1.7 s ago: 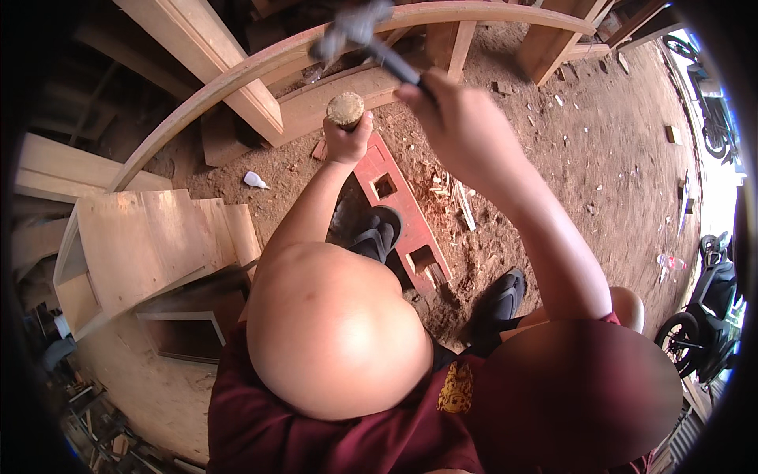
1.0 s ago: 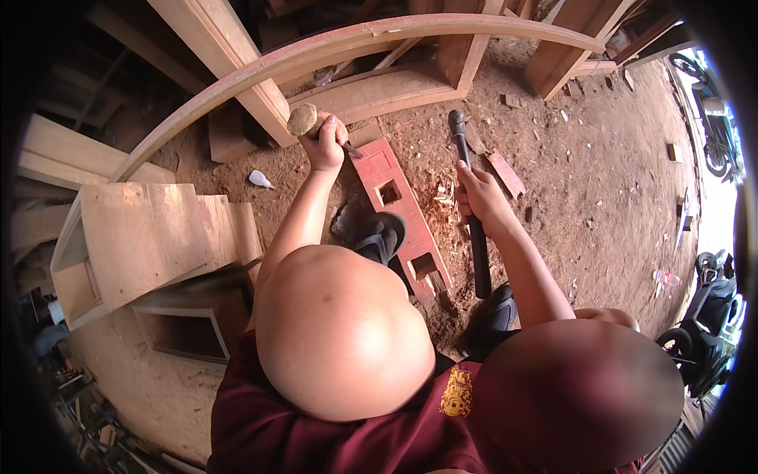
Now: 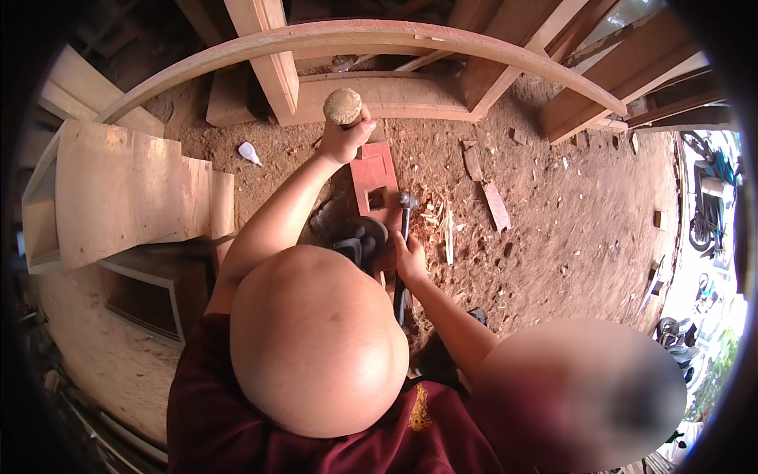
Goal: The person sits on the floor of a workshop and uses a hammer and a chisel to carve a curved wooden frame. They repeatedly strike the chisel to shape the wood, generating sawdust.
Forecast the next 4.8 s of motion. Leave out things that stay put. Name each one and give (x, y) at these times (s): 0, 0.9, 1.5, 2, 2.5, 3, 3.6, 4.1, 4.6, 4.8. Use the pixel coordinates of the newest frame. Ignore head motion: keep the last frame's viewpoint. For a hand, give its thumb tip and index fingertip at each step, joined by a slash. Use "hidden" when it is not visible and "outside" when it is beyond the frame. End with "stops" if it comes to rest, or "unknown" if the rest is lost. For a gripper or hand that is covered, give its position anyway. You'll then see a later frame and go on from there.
black-handled hammer: (403, 251) (400, 254) (400, 254) (401, 253) (551, 146) (449, 190) (491, 199) (485, 186) (402, 167) (419, 172)
wooden-handled chisel: (348, 123) (336, 131) (338, 131) (338, 132) (344, 141) (337, 135) (331, 140) (335, 141) (345, 146) (331, 146)
left hand: (370, 123)/(363, 129) (351, 122)/(347, 133) (354, 120)/(349, 131) (354, 120)/(350, 131) (365, 136)/(359, 140) (354, 123)/(349, 134) (345, 129)/(341, 141) (350, 129)/(346, 140) (372, 139)/(367, 145) (351, 135)/(346, 147)
right hand: (396, 235)/(396, 242) (392, 234)/(391, 244) (392, 234)/(391, 242) (396, 230)/(394, 243) (560, 104)/(517, 127) (438, 173)/(440, 193) (489, 171)/(480, 198) (476, 167)/(473, 190) (397, 170)/(419, 175) (414, 179)/(430, 193)

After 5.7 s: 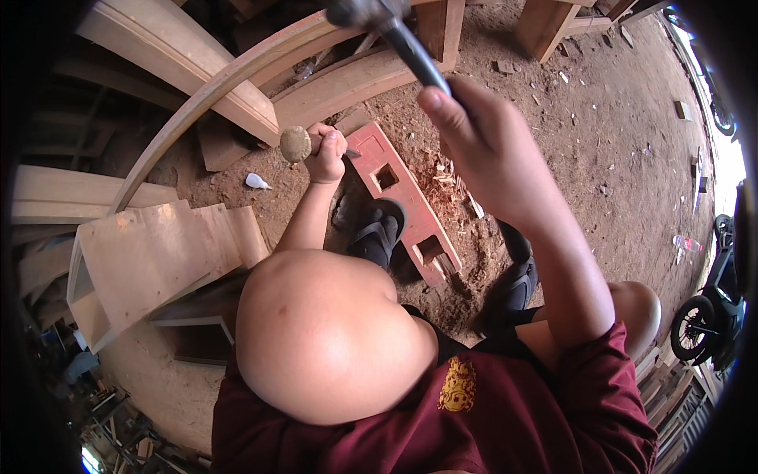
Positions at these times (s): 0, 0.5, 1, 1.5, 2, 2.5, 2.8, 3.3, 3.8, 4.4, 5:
black-handled hammer: (441, 95) (375, 151) (464, 138) (461, 138) (462, 140) (442, 34) (383, 155) (471, 131) (486, 114) (455, 141) (457, 126)
wooden-handled chisel: (320, 147) (317, 156) (312, 149) (320, 145) (301, 150) (325, 150) (318, 147) (310, 143) (314, 151) stops
left hand: (330, 132)/(331, 143) (336, 140)/(336, 150) (325, 132)/(327, 143) (330, 131)/(331, 141) (304, 134)/(308, 142) (344, 132)/(343, 137) (344, 129)/(343, 137) (322, 127)/(324, 137) (332, 133)/(332, 140) (326, 134)/(328, 145) (333, 133)/(334, 142)
right hand: (423, 96)/(443, 125) (378, 160)/(405, 162) (446, 118)/(455, 146) (439, 122)/(455, 152) (443, 121)/(453, 150) (383, 63)/(405, 72) (392, 163)/(415, 169) (458, 108)/(461, 138) outside/(436, 21) (434, 120)/(443, 149) (436, 103)/(447, 138)

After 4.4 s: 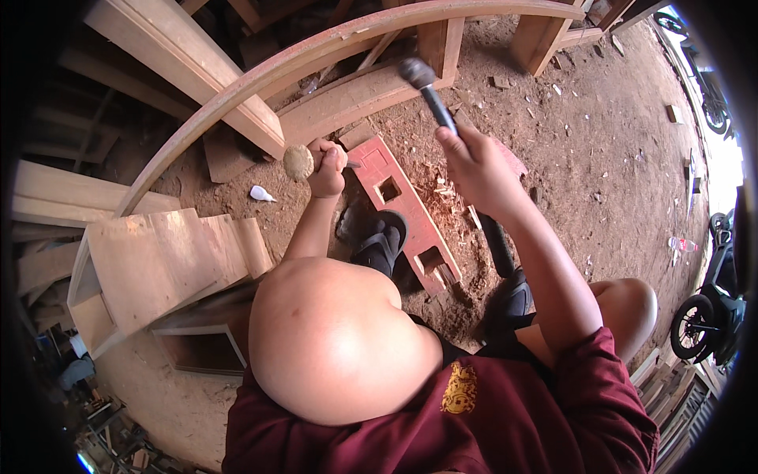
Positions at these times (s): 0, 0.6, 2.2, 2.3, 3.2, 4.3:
black-handled hammer: (459, 154) (463, 139) (475, 66) (370, 125) (475, 150) (554, 181)
wooden-handled chisel: (321, 162) (325, 161) (341, 155) (337, 156) (325, 162) (325, 166)
left hand: (334, 146)/(335, 158) (341, 146)/(341, 155) (360, 142)/(358, 148) (358, 143)/(356, 148) (338, 146)/(339, 156) (333, 152)/(334, 161)
right hand: (440, 134)/(448, 161) (444, 118)/(453, 150) (427, 53)/(438, 70) (401, 158)/(421, 141) (456, 127)/(464, 154) outside/(481, 16)

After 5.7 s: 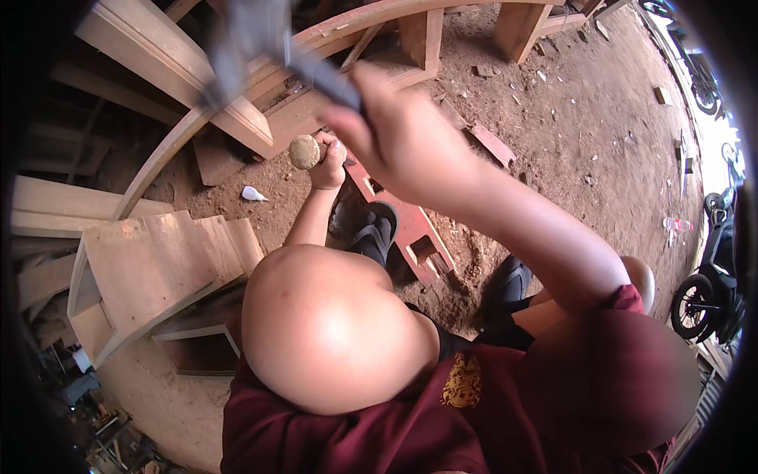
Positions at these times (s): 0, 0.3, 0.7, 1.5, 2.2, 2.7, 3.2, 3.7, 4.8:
black-handled hammer: (338, 89) (435, 168) (457, 133) (449, 148) (457, 128) (455, 127) (439, 81) (329, 97) (460, 118)
left hand: (336, 142)/(336, 150) (321, 140)/(323, 148) (324, 138)/(326, 148) (330, 143)/(330, 153) (328, 142)/(329, 151) (329, 141)/(329, 151) (325, 142)/(326, 153) (352, 144)/(351, 144) (333, 136)/(334, 145)
right hand: (332, 128)/(365, 116) (414, 156)/(428, 174) (441, 113)/(448, 140) (426, 125)/(435, 158) (445, 106)/(452, 145) (442, 107)/(446, 149) (416, 63)/(427, 100) (337, 126)/(375, 123) (448, 94)/(453, 131)

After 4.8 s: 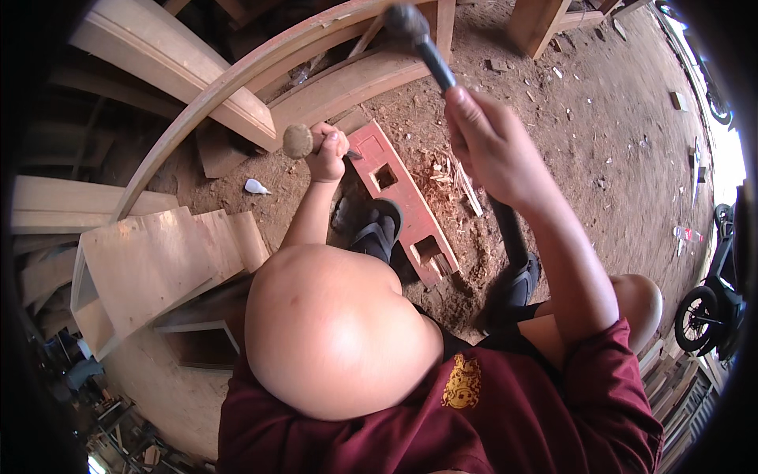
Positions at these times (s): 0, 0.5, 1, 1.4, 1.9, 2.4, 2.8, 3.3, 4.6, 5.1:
black-handled hammer: (464, 118) (385, 145) (461, 111) (481, 109) (452, 121) (457, 87) (390, 140) (468, 139) hidden (455, 132)
wooden-handled chisel: (321, 146) (325, 147) (315, 141) (320, 140) (315, 141) (320, 135) (344, 137) (311, 120) (318, 117) (317, 115)
left hand: (332, 131)/(334, 141) (339, 131)/(339, 138) (327, 126)/(328, 137) (338, 126)/(338, 134) (327, 126)/(326, 135) (333, 121)/(333, 130) (344, 127)/(344, 124) (322, 108)/(319, 111) (330, 102)/(328, 109) (329, 101)/(326, 108)
right hand: (451, 92)/(457, 132) (382, 157)/(407, 163) (445, 91)/(455, 131) outside/(443, 40) (430, 97)/(442, 133) (440, 56)/(453, 99) (381, 155)/(404, 149) (454, 108)/(458, 137) unknown

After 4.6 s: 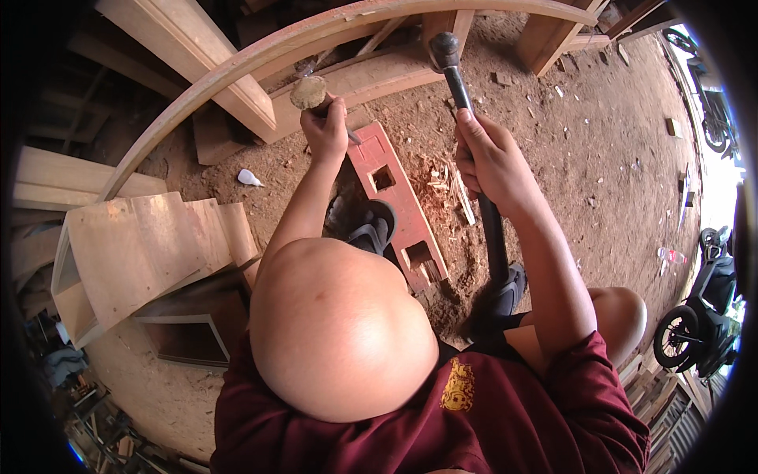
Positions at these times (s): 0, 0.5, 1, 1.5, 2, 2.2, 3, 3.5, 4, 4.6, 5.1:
black-handled hammer: hidden (469, 142) (421, 49) (474, 143) (479, 146) (475, 146) (547, 192) (582, 180) (601, 155) (559, 98) (515, 84)
wooden-handled chisel: (326, 111) (324, 110) (337, 111) (314, 114) (335, 97) (340, 99) (333, 106) (316, 120) (327, 108) (322, 88) (303, 104)
left hand: (339, 97)/(336, 105) (338, 97)/(335, 103) (354, 103)/(351, 105) (304, 96)/(319, 101) (286, 78)/(345, 89) (299, 73)/(353, 93) (350, 92)/(343, 102) (337, 127)/(336, 123) (338, 148)/(330, 145) (336, 153)/(336, 130) (327, 151)/(325, 136)

